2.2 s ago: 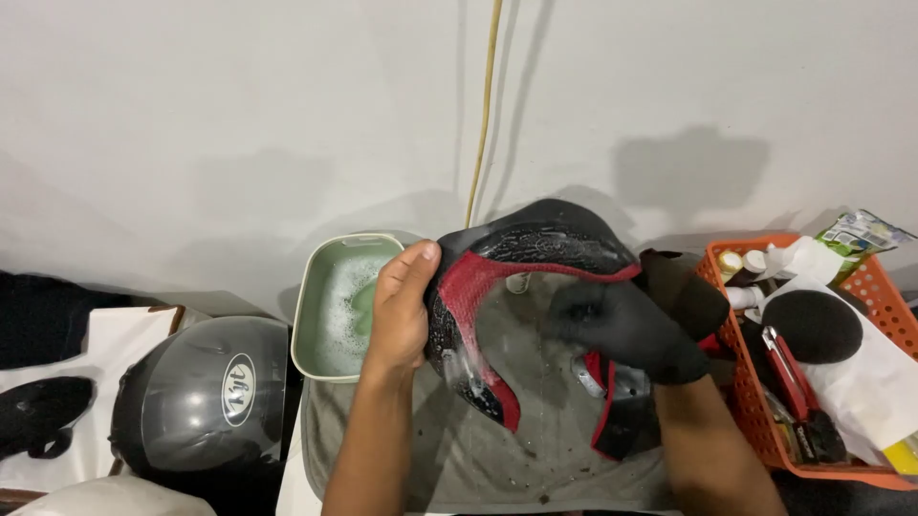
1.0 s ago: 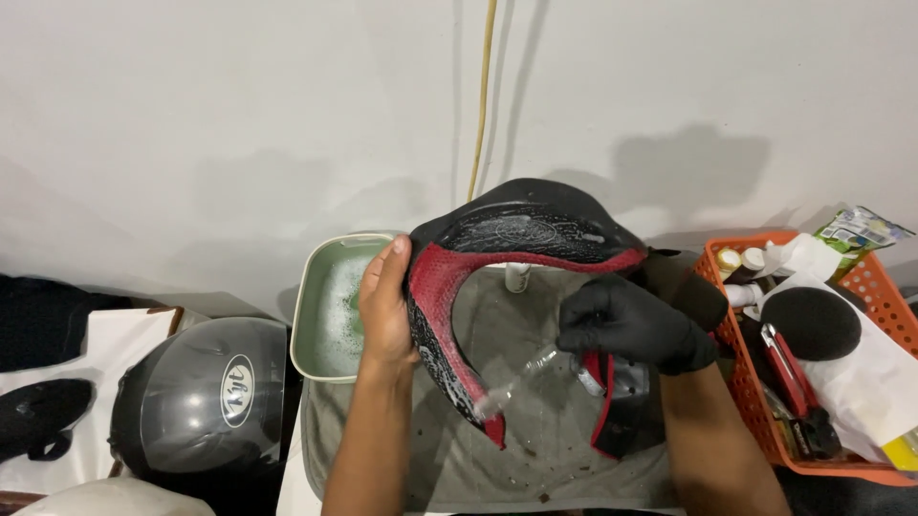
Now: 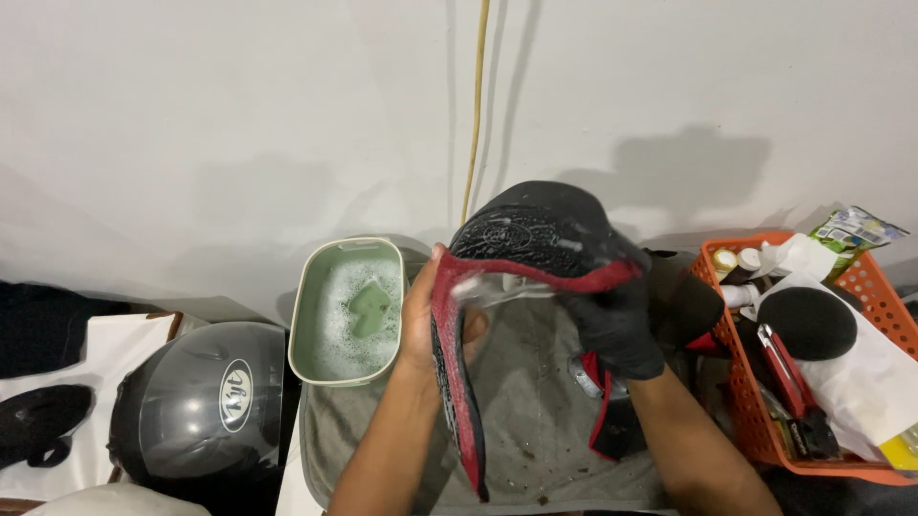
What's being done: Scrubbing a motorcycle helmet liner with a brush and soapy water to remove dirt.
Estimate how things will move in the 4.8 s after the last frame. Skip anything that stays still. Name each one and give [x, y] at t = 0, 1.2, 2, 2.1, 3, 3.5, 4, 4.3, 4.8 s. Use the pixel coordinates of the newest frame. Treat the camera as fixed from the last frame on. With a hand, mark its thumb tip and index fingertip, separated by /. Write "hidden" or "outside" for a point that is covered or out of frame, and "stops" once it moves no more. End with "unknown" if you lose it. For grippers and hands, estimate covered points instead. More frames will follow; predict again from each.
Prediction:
black and red U-shaped helmet neck pad: [453, 274] [444, 272] [436, 264] [435, 264] [236, 239] [254, 231] [265, 227] [252, 214] [398, 235]
clear toothbrush: [514, 290] [490, 329] [483, 343] [490, 365] hidden hidden hidden [442, 290] [516, 270]
left hand: [442, 248]/[444, 299] [439, 235]/[442, 289] [412, 238]/[430, 287] [412, 239]/[428, 285] [208, 272]/[222, 246] [211, 265]/[228, 242] [238, 274]/[232, 255] [238, 262]/[220, 235] [356, 250]/[358, 221]
right hand: [564, 284]/[561, 248] [525, 317]/[528, 322] [515, 331]/[531, 344] [521, 345]/[543, 357] [390, 300]/[394, 286] [394, 310]/[421, 314] [438, 289]/[440, 299] [464, 285]/[450, 292] [563, 266]/[559, 262]

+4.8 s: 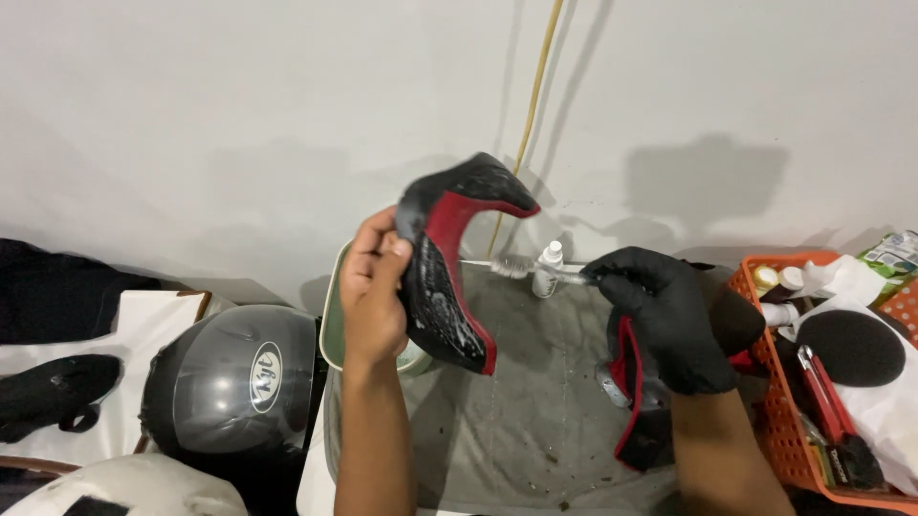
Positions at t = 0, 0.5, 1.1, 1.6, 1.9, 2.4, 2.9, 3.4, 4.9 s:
black and red U-shaped helmet neck pad: [442, 229] [510, 262] [522, 264] [512, 258] [510, 257] [498, 247] [487, 244] [477, 239] [514, 254]
clear toothbrush: [554, 272] [549, 331] [561, 298] [551, 320] [544, 355] [552, 370] [559, 381] [562, 372] [547, 354]
left hand: [400, 242]/[402, 213] [469, 268]/[478, 233] [484, 269]/[497, 236] [474, 260]/[485, 233] [474, 260]/[483, 232] [454, 252]/[464, 224] [446, 250]/[456, 220] [434, 243]/[445, 212] [468, 259]/[476, 228]
right hand: [603, 271]/[598, 267] [581, 328]/[582, 311] [591, 302]/[609, 300] [581, 326]/[596, 320] [571, 357]/[586, 350] [579, 367]/[590, 358] [582, 365]/[591, 355] [583, 363]/[595, 345] [571, 347]/[579, 341]

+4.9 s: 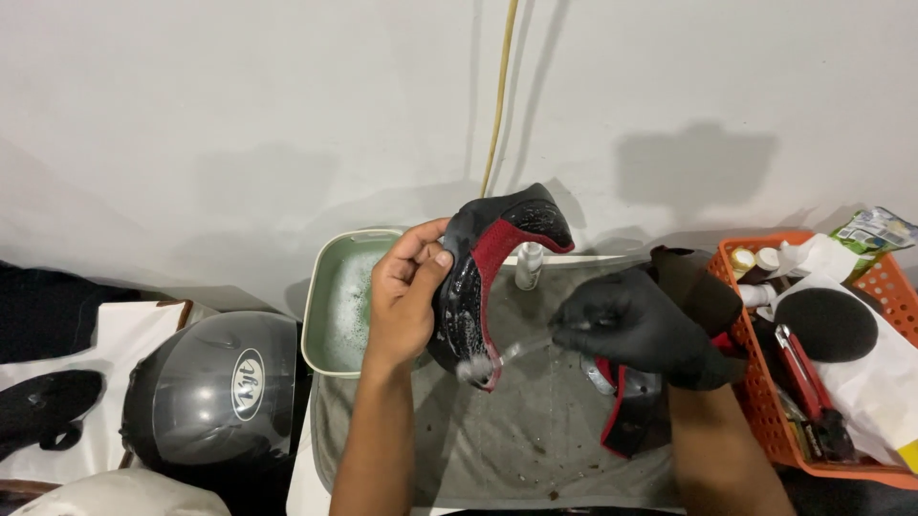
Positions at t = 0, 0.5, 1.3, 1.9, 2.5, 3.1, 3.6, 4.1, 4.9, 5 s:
black and red U-shaped helmet neck pad: [489, 248] [491, 249] [490, 247] [487, 242] [492, 243] [498, 247] [487, 249] [474, 243] [463, 247] [462, 247]
clear toothbrush: [525, 347] [523, 337] [518, 331] [526, 286] [531, 287] [550, 277] [530, 310] [529, 325] [519, 319] [524, 251]
left hand: [443, 255]/[450, 224] [447, 255]/[455, 224] [446, 259]/[452, 228] [443, 257]/[449, 224] [447, 258]/[451, 225] [453, 268]/[455, 233] [437, 268]/[436, 232] [423, 263]/[419, 228] [415, 259]/[421, 220] [415, 257]/[424, 220]
right hand: [549, 339]/[556, 333] [542, 334]/[545, 327] [542, 327]/[546, 329] [554, 288]/[552, 300] [559, 288]/[559, 308] [579, 274]/[573, 298] [562, 303]/[566, 326] [560, 297]/[554, 316] [548, 316]/[545, 313] [565, 270]/[552, 286]

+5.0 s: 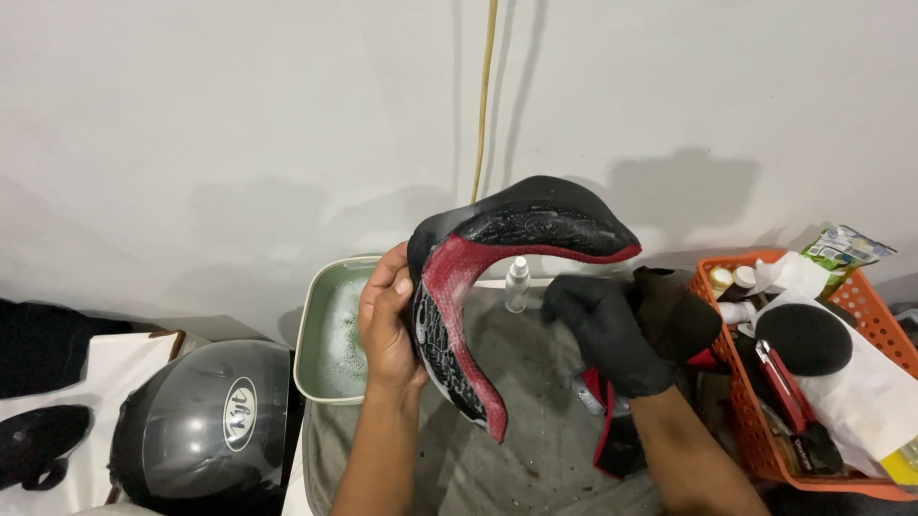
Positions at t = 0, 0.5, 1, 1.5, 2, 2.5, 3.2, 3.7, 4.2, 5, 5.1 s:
black and red U-shaped helmet neck pad: [449, 269] [450, 273] [461, 270] [468, 274] [470, 273] [470, 274] [469, 276] [469, 279] [465, 284] [212, 271] [223, 262]
clear toothbrush: [509, 272] [511, 298] [509, 314] [507, 325] [510, 315] [515, 310] [521, 294] [532, 283] [531, 282] hidden hidden
left hand: [404, 279]/[413, 244] [416, 277]/[429, 242] [419, 283]/[433, 271] [431, 283]/[443, 277] [433, 286]/[444, 276] [436, 286]/[448, 282] [435, 290]/[446, 282] [436, 293]/[450, 288] [433, 298]/[444, 299] [206, 321]/[174, 292] [232, 315]/[200, 286]
right hand: [549, 289]/[538, 305] [544, 296]/[534, 309] [532, 305]/[535, 322] [535, 315]/[540, 334] [539, 304]/[545, 328] [550, 295]/[552, 321] [555, 297]/[554, 311] [560, 278]/[557, 315] [559, 282]/[546, 297] [367, 302]/[378, 303] [381, 297]/[392, 303]

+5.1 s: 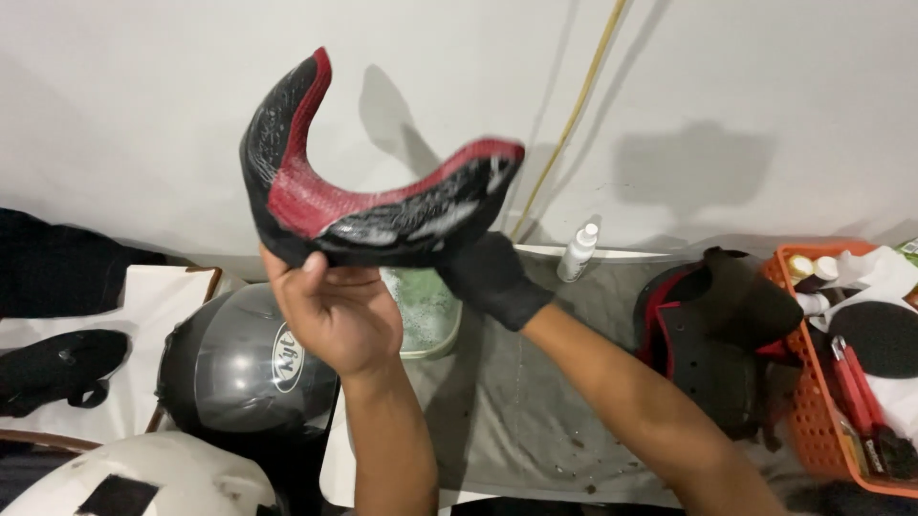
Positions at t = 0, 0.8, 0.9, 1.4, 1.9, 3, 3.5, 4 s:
black and red U-shaped helmet neck pad: [301, 202] [455, 195] [444, 201] [515, 207] [544, 217] [537, 215] [537, 217] [530, 219]
clear toothbrush: hidden [542, 268] [568, 259] [633, 238] [631, 246] [640, 230] [628, 255] [616, 261]
left hand: [308, 259]/[276, 225] [469, 234]/[456, 218] [460, 239]/[458, 221] [543, 243]/[561, 229] [570, 260]/[598, 237] [563, 259]/[589, 238] [563, 262]/[589, 241] [554, 264]/[581, 243]
right hand: [438, 255]/[448, 262] [573, 269]/[564, 287] [604, 263]/[589, 275] [681, 250]/[665, 286] [669, 258]/[669, 295] [690, 246]/[681, 276] [675, 266]/[664, 281] [663, 257]/[662, 288]

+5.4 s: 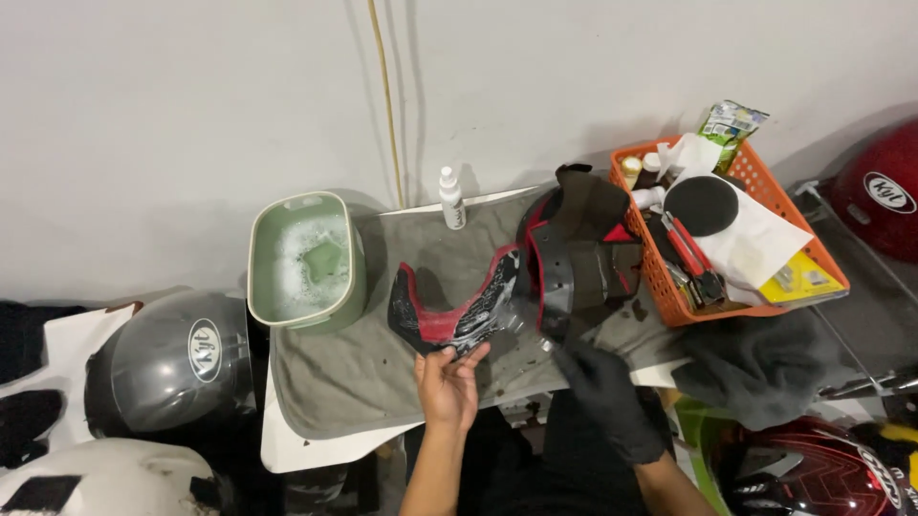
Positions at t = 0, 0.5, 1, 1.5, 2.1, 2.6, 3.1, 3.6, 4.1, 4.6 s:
black and red U-shaped helmet neck pad: [440, 327] [432, 329] [424, 321] [429, 303] [410, 294] [414, 275] [438, 282] [472, 283] [502, 295] [525, 280]
clear toothbrush: [544, 343] [538, 354] [552, 307] [553, 288] [541, 262] [535, 282] [529, 299] [595, 271] [602, 268] [608, 234]
left hand: [452, 351]/[440, 359] [442, 355]/[434, 368] [430, 351]/[428, 340] [428, 328]/[426, 313] [415, 319]/[408, 295] [422, 302]/[408, 278] [453, 305]/[435, 279] [499, 303]/[494, 294] [526, 321]/[522, 297] [476, 313]/[468, 302]
right hand: [556, 355]/[555, 360] [547, 362]/[551, 381] [577, 321]/[568, 339] [571, 289]/[567, 307] [567, 275]/[556, 291] [555, 283]/[553, 285] [551, 301]/[542, 322] [560, 314]/[568, 312] [536, 311]/[575, 328] [561, 282]/[578, 268]

